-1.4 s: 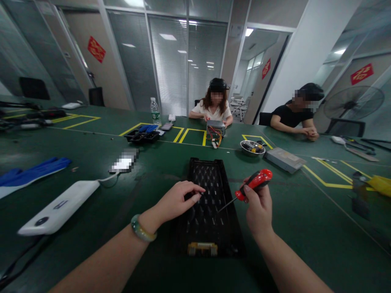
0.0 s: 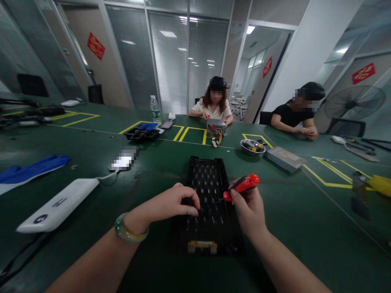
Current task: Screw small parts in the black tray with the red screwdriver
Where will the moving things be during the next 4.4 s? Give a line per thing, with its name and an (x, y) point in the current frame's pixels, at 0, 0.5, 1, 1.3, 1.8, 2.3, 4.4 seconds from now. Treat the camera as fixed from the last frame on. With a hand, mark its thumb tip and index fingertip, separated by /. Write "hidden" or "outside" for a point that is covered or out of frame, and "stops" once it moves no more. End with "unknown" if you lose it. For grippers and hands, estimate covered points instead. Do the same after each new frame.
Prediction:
red and black screwdriver: (237, 190) (230, 197) (223, 203) (227, 201) (226, 201) (224, 201) (223, 197)
left hand: (198, 213)/(198, 210) (197, 214)/(199, 215) (188, 232)/(189, 235) (186, 238)/(190, 235) (189, 238)/(185, 237) (189, 238)/(185, 238) (187, 236)/(187, 236)
right hand: (232, 189)/(234, 186) (231, 194)/(230, 190) (224, 199)/(223, 195) (228, 198)/(227, 193) (227, 197)/(226, 192) (224, 197)/(224, 194) (223, 191)/(223, 191)

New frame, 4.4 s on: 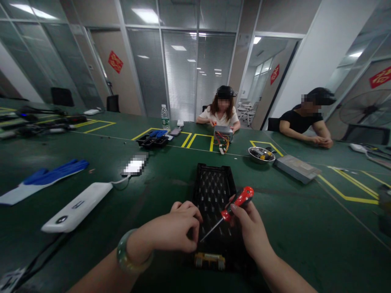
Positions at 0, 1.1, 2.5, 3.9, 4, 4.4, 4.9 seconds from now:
red and black screwdriver: (232, 208) (236, 209) (231, 217) (230, 212) (228, 214) (233, 211) (231, 212)
left hand: (194, 248)/(194, 248) (197, 249)/(199, 246) (203, 221)/(203, 222) (197, 233)/(197, 241) (196, 234)/(197, 241) (195, 249)/(194, 246) (197, 249)/(193, 250)
right hand: (232, 203)/(232, 201) (236, 204)/(236, 200) (230, 213)/(231, 208) (229, 206)/(232, 205) (227, 208)/(230, 207) (232, 203)/(234, 203) (230, 204)/(233, 205)

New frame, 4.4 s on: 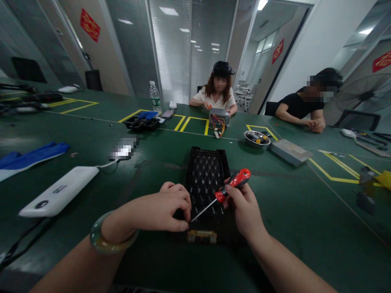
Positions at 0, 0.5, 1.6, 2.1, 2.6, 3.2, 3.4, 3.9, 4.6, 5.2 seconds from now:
red and black screwdriver: (225, 191) (223, 192) (224, 194) (228, 199) (224, 204) (224, 210) (224, 204) (229, 213) (241, 198) hidden
left hand: (187, 227)/(186, 225) (189, 227)/(185, 228) (186, 229)/(186, 227) (189, 223)/(187, 227) (189, 224)/(189, 226) (191, 225)/(190, 227) (189, 225)/(190, 227) (190, 225)/(191, 227) (190, 225)/(190, 229) (200, 215)/(204, 215)
right hand: (225, 184)/(227, 183) (223, 185)/(226, 186) (222, 188)/(226, 186) (225, 194)/(227, 189) (216, 208)/(219, 202) (211, 219)/(216, 202) (214, 211)/(225, 178) (219, 220)/(230, 189) (241, 199)/(236, 175) unknown

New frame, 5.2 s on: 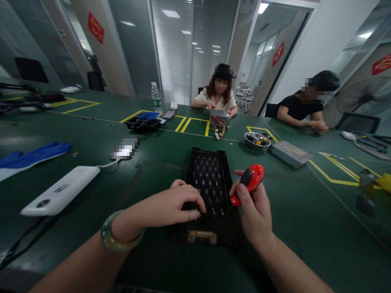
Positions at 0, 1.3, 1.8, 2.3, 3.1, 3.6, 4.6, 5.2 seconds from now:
red and black screwdriver: hidden (253, 184) (256, 184) (263, 188) (238, 196) (243, 205) (236, 194) (233, 199)
left hand: (200, 216)/(205, 215) (214, 222)/(213, 225) (213, 228)/(215, 231) (215, 227)/(216, 227) (211, 226)/(215, 229) (212, 228)/(217, 231) (212, 228)/(216, 228) (213, 231)/(215, 231)

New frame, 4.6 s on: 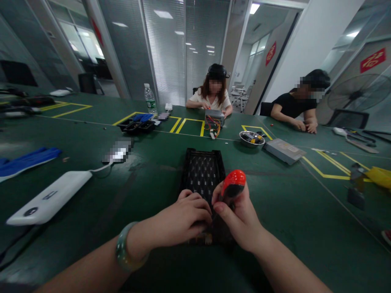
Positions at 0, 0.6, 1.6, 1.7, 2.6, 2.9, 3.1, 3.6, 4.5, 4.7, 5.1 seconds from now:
red and black screwdriver: (228, 193) (224, 198) (249, 197) (266, 195) (232, 184) (228, 184) (223, 186) (225, 184) (249, 182) (247, 183) (251, 182)
left hand: (206, 228)/(210, 228) (207, 231)/(209, 231) (208, 231)/(210, 230) (209, 232)/(211, 230) (273, 263)/(278, 250) (273, 268)/(280, 251) (271, 267)/(273, 248) (270, 266)/(275, 249) (209, 212)/(210, 205) (210, 217)/(210, 211) (213, 214)/(214, 212)
right hand: (214, 203)/(220, 192) (217, 209)/(217, 177) (241, 203)/(245, 185) (255, 199)/(264, 183) (225, 184)/(226, 181) (223, 183)/(225, 178) (218, 186)/(220, 182) (220, 185)/(224, 180) (245, 178)/(251, 175) stops

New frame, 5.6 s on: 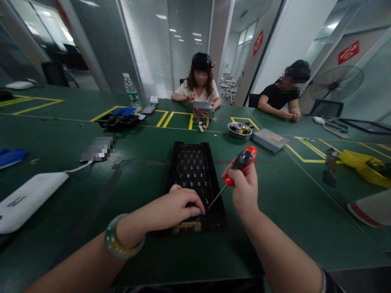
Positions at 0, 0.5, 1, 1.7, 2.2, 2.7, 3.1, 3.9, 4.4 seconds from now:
red and black screwdriver: (236, 172) (232, 174) (234, 180) (241, 190) (232, 192) (223, 186) (217, 187) (216, 180) (221, 191)
left hand: (200, 211)/(204, 215) (202, 219)/(203, 221) (202, 216)/(202, 217) (203, 213)/(204, 214) (202, 222)/(205, 221) (206, 226)/(204, 221) (207, 230)/(204, 221) (205, 232)/(202, 221) (208, 225)/(203, 218)
right hand: (230, 170)/(234, 164) (226, 176)/(229, 167) (224, 184)/(230, 173) (228, 196)/(235, 183) (219, 198)/(225, 185) (215, 196)/(222, 173) (218, 192)/(219, 161) (209, 194)/(209, 174) (212, 207)/(215, 173)

